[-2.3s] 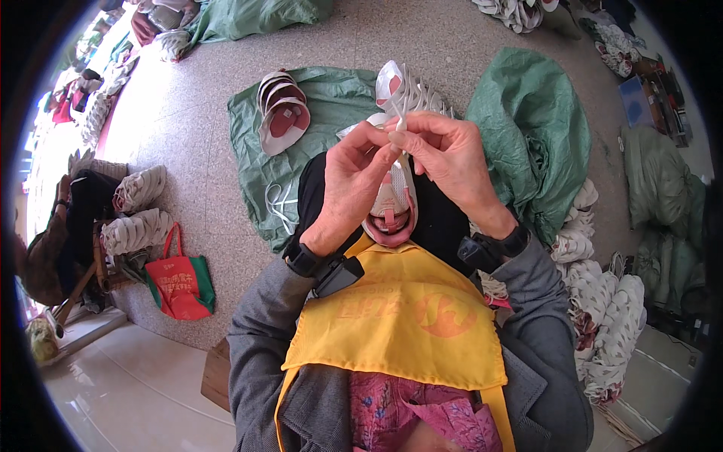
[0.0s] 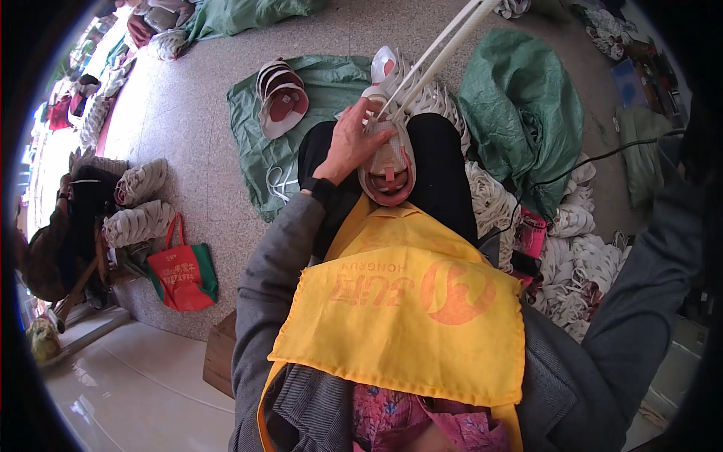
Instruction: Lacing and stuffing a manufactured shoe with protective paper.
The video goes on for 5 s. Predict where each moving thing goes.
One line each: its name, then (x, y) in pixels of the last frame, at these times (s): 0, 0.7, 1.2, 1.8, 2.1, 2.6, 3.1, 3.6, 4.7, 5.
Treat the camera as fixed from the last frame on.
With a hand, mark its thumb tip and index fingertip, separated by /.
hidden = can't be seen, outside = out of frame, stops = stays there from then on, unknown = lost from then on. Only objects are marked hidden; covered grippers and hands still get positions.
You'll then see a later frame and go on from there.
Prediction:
white shoelace: hidden (493, 59) (488, 103) (364, 144) (370, 134) (371, 132) (376, 132) stops
left hand: (390, 130)/(379, 109) (378, 105)/(375, 101) (379, 131)/(366, 128) (262, 202)/(255, 209) (283, 196)/(275, 196) (322, 165)/(315, 162) (361, 128)/(354, 124) (357, 123)/(355, 117) (365, 121)/(364, 131) (365, 120)/(366, 131)

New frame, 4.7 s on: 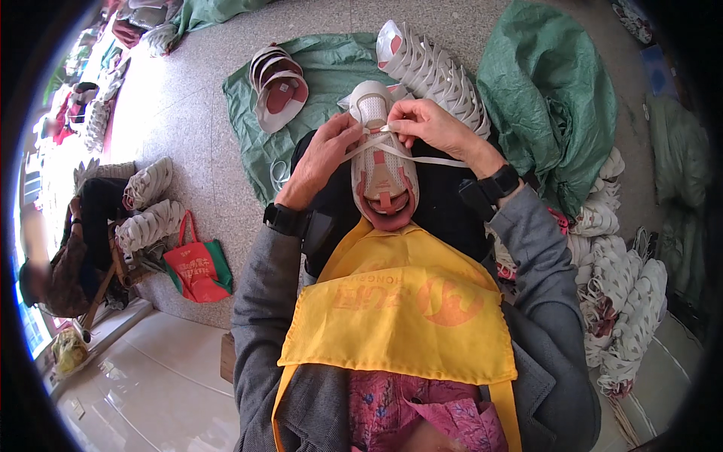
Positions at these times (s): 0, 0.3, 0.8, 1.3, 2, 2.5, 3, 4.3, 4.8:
left hand: (361, 125)/(362, 136) (362, 124)/(364, 136) (366, 139)/(361, 138) (363, 133)/(362, 131) (368, 150)/(359, 146) (365, 151)/(356, 145) (366, 153)/(360, 151) (364, 159)/(358, 155) (339, 179)/(338, 177)
right hand: (387, 126)/(389, 130) (389, 121)/(394, 128) (398, 148)/(405, 146) (413, 147)/(423, 146) (406, 146)/(419, 135) (398, 139)/(404, 125) (396, 128)/(395, 128) (391, 138)/(391, 119) (393, 139)/(393, 118)

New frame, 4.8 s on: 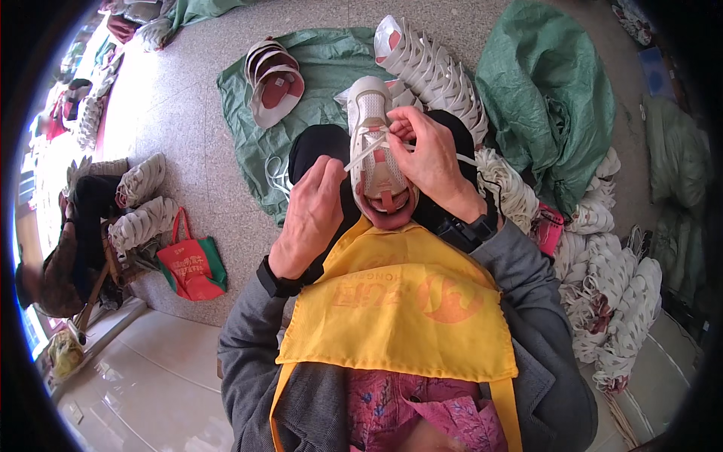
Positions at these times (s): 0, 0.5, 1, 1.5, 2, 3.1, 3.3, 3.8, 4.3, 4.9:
white shoelace: (376, 140) (377, 140) (373, 129) (371, 133) (368, 124) (379, 131) stops
left hand: (338, 176)/(338, 174) (345, 163)/(340, 160) (362, 132)/(353, 129) (346, 141)/(340, 137) (353, 117)/(346, 114) (337, 150)/(331, 149) (317, 164)/(310, 162) (237, 207)/(232, 212) (162, 235)/(161, 239) (147, 232)/(147, 233)
right hand: (393, 135)/(394, 114) (397, 140)/(399, 126) (389, 128)/(388, 122) (387, 143)/(401, 137) (380, 136)/(384, 128) (425, 137)/(424, 134) (463, 146)/(463, 142) (561, 162)/(561, 158) (600, 178)/(598, 172) (588, 175)/(587, 178)

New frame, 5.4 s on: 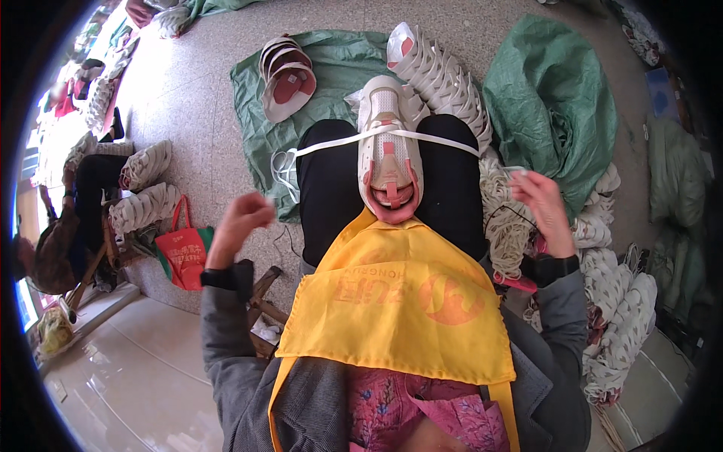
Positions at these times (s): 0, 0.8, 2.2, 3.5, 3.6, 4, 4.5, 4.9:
left hand: (272, 208)/(268, 212) (353, 139)/(343, 139) (358, 131)/(351, 135) (369, 136)/(363, 133) (370, 133)/(363, 132) (379, 145)/(368, 130) stops
right hand: (520, 174)/(512, 172) (418, 128)/(414, 119) (413, 133)/(413, 127) (412, 138)/(416, 131) (413, 137)/(415, 131) (419, 142)/(414, 133) (417, 135)/(416, 128) (384, 145)/(388, 139)

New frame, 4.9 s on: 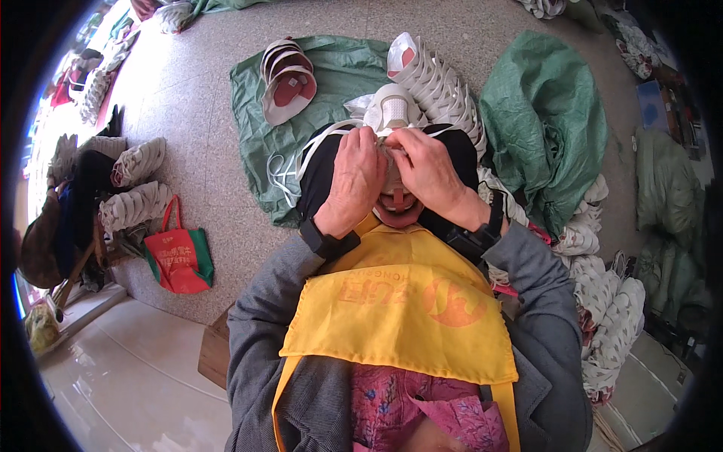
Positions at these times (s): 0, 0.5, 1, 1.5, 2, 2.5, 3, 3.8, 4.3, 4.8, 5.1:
white shoelace: (384, 132) (378, 130) (338, 126) (400, 127) (408, 130) (396, 142) (381, 143) (369, 130) (371, 145) (395, 144) (394, 142)
left hand: (379, 154)/(373, 139) (376, 150)/(373, 139) (375, 147)/(373, 135) (390, 151)/(384, 142) (401, 143)/(397, 137) (365, 137)/(361, 142) (295, 135)/(295, 142) (348, 99)/(349, 102) (291, 143)/(288, 152) (217, 197)/(220, 205) (326, 148)/(320, 141)
right hand: (389, 152)/(394, 146) (383, 144)/(387, 141) (381, 143)/(385, 140) (415, 110)/(419, 119) (404, 110)/(405, 116) (438, 128)/(439, 140) (463, 145)/(460, 150) (399, 155)/(394, 142) (472, 173)/(477, 170) (561, 202)/(561, 200) (480, 160)/(479, 151)

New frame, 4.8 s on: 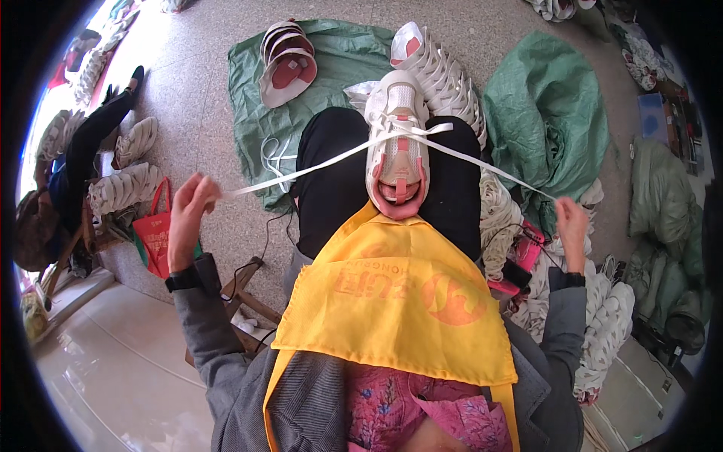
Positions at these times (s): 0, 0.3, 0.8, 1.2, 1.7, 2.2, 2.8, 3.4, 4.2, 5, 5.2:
left hand: (209, 179)/(212, 189) (327, 132)/(320, 125) (375, 130)/(370, 130) (380, 139)/(371, 127) (384, 140)/(371, 130) (384, 139)/(371, 139) (361, 148)/(350, 140) (296, 175)/(285, 173) (346, 149)/(339, 142) (289, 165)/(283, 163) (229, 174)/(223, 175)
right hand: (559, 202)/(559, 201) (483, 154)/(483, 146) (431, 145)/(431, 142) (443, 156)/(446, 162) (469, 149)/(472, 138) (436, 133)/(432, 130) (411, 143)/(427, 128) (414, 146)/(422, 136) (422, 157)/(424, 143) (511, 168)/(507, 161) (542, 182)/(538, 174)

